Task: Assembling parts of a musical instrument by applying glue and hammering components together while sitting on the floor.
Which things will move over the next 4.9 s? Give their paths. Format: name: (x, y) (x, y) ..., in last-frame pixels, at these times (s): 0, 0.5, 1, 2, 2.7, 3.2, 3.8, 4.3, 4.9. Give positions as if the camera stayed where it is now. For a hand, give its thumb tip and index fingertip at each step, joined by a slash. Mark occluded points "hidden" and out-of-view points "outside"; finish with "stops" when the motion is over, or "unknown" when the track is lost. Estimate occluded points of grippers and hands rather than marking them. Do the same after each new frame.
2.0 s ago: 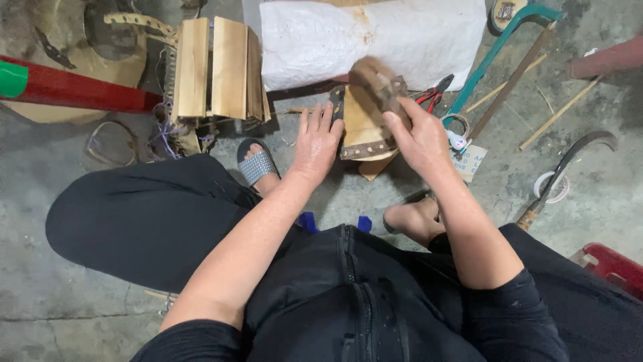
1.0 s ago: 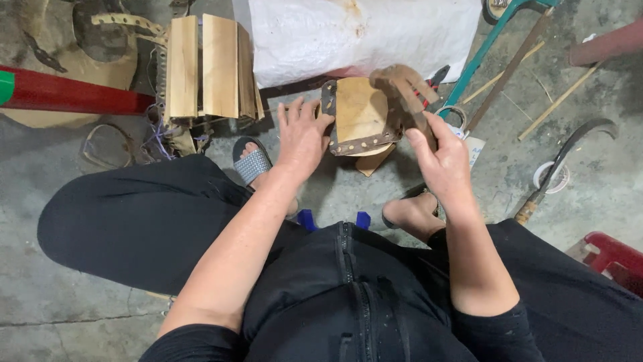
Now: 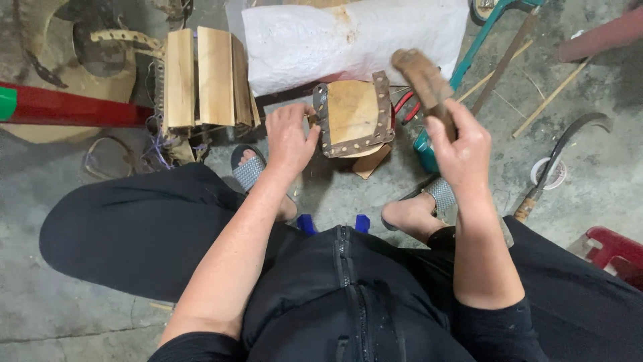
claw hammer with wooden handle: (438, 106) (500, 87) (486, 138) (477, 137) stops
left hand: (317, 127)/(312, 114) (295, 129)/(295, 113) (153, 99)/(139, 104) (196, 117)/(195, 104) (205, 124)/(207, 105) (217, 141)/(218, 119) (227, 146)/(226, 123) (233, 153)/(237, 121) (236, 150)/(238, 115)
right hand: (429, 120)/(436, 104) (490, 95)/(504, 96) (480, 146)/(496, 147) (388, 96)/(391, 94) (382, 95)/(388, 100) (392, 83)/(393, 88) (365, 93)/(358, 101) (345, 99)/(337, 95) (366, 97)/(368, 98)

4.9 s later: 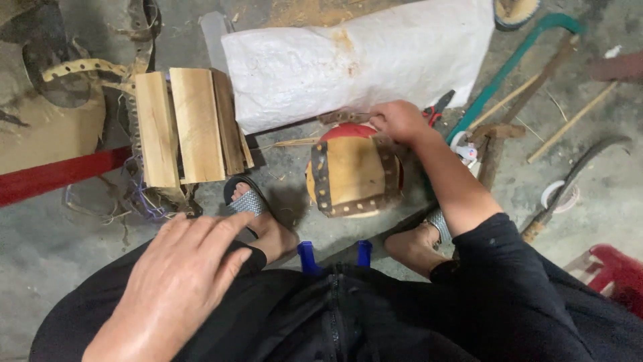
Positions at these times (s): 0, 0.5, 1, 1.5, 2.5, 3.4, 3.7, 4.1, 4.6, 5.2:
dark perforated leather strip: (345, 118) (420, 135) (385, 176) (375, 163) (372, 142) (360, 130) (358, 129) (366, 129) (359, 126) (359, 130)
left hand: (244, 255)/(244, 212) (293, 219)/(294, 186) (339, 188)/(342, 162) (338, 177)/(338, 146) (317, 149)/(321, 130) (329, 140)/(324, 141) (330, 137)/(323, 142) (357, 155)/(349, 130) (376, 177)/(362, 135) (395, 189)/(373, 135)
right hand: (375, 121)/(378, 120) (458, 141)/(450, 135) (438, 176)/(430, 167) (423, 163)/(418, 150) (414, 153)/(415, 142) (393, 124)/(394, 117) (388, 126)/(394, 120) (386, 125)/(395, 119) (386, 126)/(396, 118) (405, 157)/(407, 133)

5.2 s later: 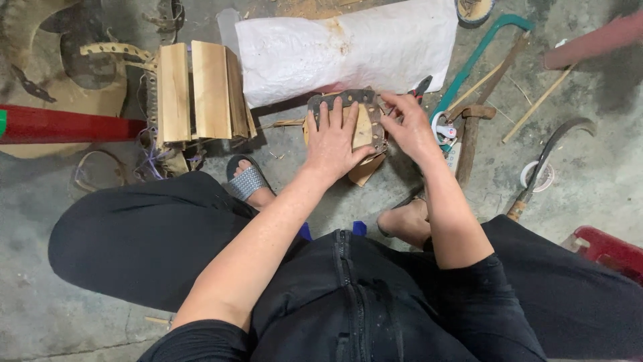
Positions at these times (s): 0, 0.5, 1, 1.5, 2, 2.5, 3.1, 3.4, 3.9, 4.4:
left hand: (375, 150)/(354, 103) (380, 154)/(360, 104) (380, 156)/(361, 105) (378, 158)/(363, 106) (377, 158)/(359, 105) (381, 157)/(360, 108) (382, 160)/(361, 112) (384, 158)/(360, 114) (388, 145)/(367, 95) (381, 150)/(362, 103)
right hand: (382, 120)/(381, 97) (374, 134)/(379, 107) (371, 101)/(372, 98) (369, 101)/(369, 102) (362, 101)/(363, 100) (443, 57)/(441, 56) (472, 2)/outside (470, 5)/(470, 10) (427, 41)/(427, 27) (374, 94)/(375, 91)

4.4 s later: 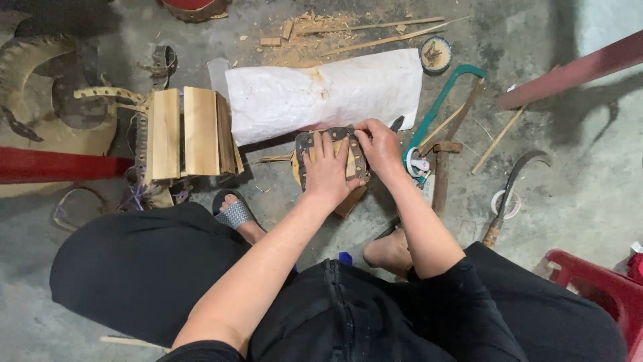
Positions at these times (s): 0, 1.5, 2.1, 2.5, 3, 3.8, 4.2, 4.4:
claw hammer with wooden handle: (441, 179) (441, 179) (441, 179) (441, 179) (453, 157) (470, 163) (436, 189) (431, 179)
dark perforated leather strip: (327, 135) (310, 142) stops
left hand: (363, 183)/(345, 141) (353, 143)/(346, 140) stops
right hand: (355, 133)/(356, 131) (353, 138)/(360, 138) (358, 141)/(361, 143) (356, 142)/(360, 143) (434, 158)/(450, 151) (457, 150)/(461, 156) (390, 169)/(410, 146) (391, 165)/(410, 144)

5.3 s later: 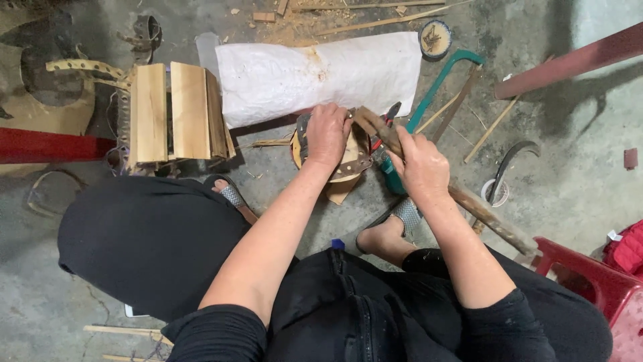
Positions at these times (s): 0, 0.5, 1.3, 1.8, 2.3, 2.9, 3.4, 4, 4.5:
claw hammer with wooden handle: (432, 171) (429, 169) (430, 171) (430, 171) (422, 165) stops

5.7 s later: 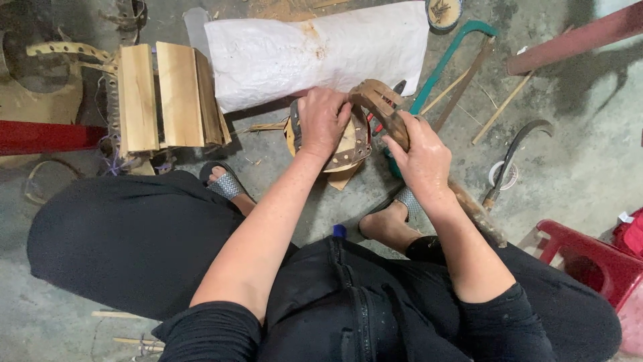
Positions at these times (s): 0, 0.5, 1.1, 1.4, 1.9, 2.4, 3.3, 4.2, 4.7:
claw hammer with wooden handle: (424, 156) (424, 155) (418, 132) (426, 129) (437, 152) (432, 155) (433, 144) stops
dark perforated leather strip: (296, 106) (296, 105) (297, 104) (297, 103) (342, 100) (341, 99) (317, 92) (332, 104) (332, 104)
left hand: (351, 105)/(348, 103) (352, 106)/(348, 102) (348, 107)/(345, 103) (348, 104)/(346, 100) (351, 113)/(341, 108) (347, 115)/(338, 112) (259, 96)/(255, 86) (306, 121)/(300, 98) (350, 154)/(331, 109)
right hand: (381, 137)/(399, 112) (380, 138)/(402, 116) (394, 126)/(414, 109) (410, 127)/(428, 114) (425, 150)/(442, 139) (424, 159)/(437, 149) (342, 103)/(337, 93) (443, 122)/(447, 118) (450, 142)/(455, 141)

